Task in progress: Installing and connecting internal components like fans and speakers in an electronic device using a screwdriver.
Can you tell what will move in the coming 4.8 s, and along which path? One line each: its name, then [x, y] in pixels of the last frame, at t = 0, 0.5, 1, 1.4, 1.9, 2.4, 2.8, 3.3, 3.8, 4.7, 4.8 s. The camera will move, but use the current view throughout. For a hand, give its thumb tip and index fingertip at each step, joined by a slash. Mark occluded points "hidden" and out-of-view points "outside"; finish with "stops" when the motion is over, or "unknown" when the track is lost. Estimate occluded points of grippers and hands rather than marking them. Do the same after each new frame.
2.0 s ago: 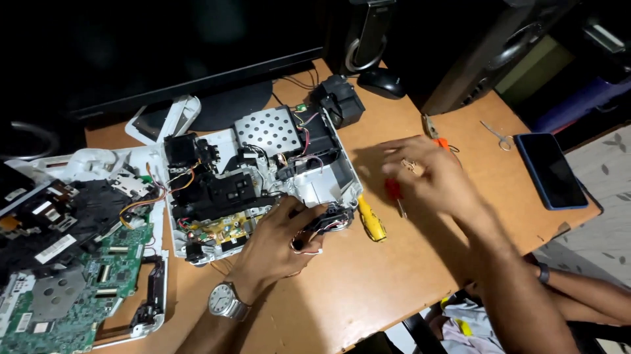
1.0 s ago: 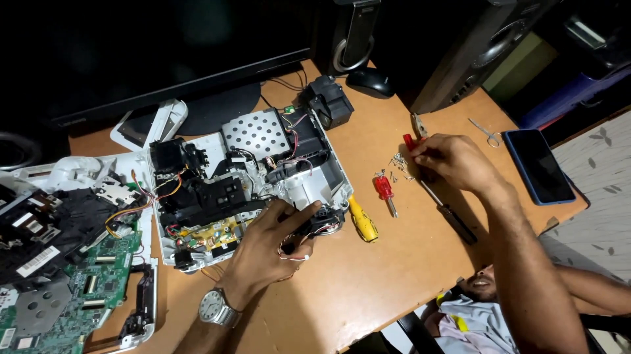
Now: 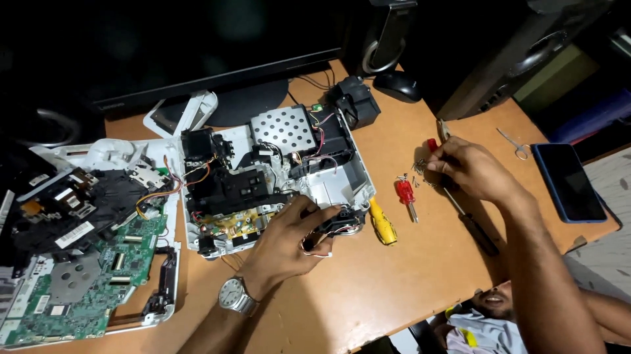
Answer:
stubby red-handled screwdriver: [405, 194] [405, 194] [405, 194] [405, 194] [405, 194] [405, 194] [405, 194] [402, 188] [417, 192] [391, 205] [391, 204]
small silver screw: [423, 165] [354, 208] [349, 208] [346, 210] hidden hidden hidden hidden hidden hidden hidden
left hand: [325, 235]/[340, 210] [327, 237]/[340, 214] [328, 237]/[337, 215] [330, 236]/[337, 214] [332, 236]/[337, 213] [330, 237]/[334, 207] [328, 235]/[334, 209] [334, 235]/[339, 211] [335, 235]/[336, 211] [340, 230]/[339, 207] [341, 231]/[339, 206]
right hand: [433, 166]/[434, 163] [360, 210]/[363, 212] [352, 212]/[359, 213] [353, 214]/[356, 212] [366, 198]/[366, 201] [455, 174]/[457, 182] [451, 214]/[453, 212] [396, 198]/[409, 179] [410, 199]/[421, 176] [389, 213]/[400, 194] [388, 212]/[398, 193]

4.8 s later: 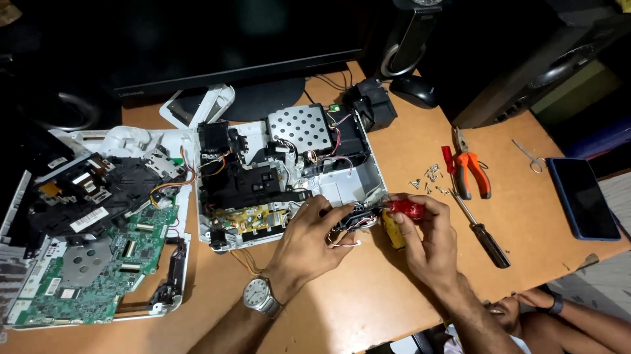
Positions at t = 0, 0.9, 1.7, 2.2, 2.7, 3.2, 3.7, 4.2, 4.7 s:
stubby red-handled screwdriver: [404, 208] [395, 210] [394, 204] [395, 201] [386, 209] [385, 207] [381, 196] [382, 198] [376, 201]
right hand: [403, 217]/[415, 198] [389, 217]/[402, 199] [388, 210]/[402, 192] [390, 206]/[404, 188] [375, 217]/[379, 197] [375, 216]/[378, 203] [368, 199]/[392, 204] [382, 213]/[401, 204] [375, 216]/[391, 205]

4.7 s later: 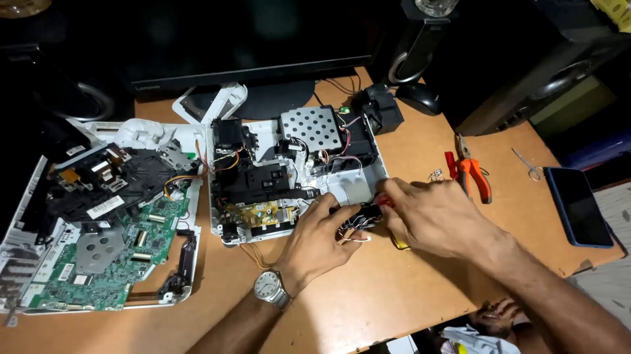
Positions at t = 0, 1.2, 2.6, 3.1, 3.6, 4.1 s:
right hand: [383, 215]/[398, 204] [392, 218]/[393, 207] [381, 220]/[392, 212] stops

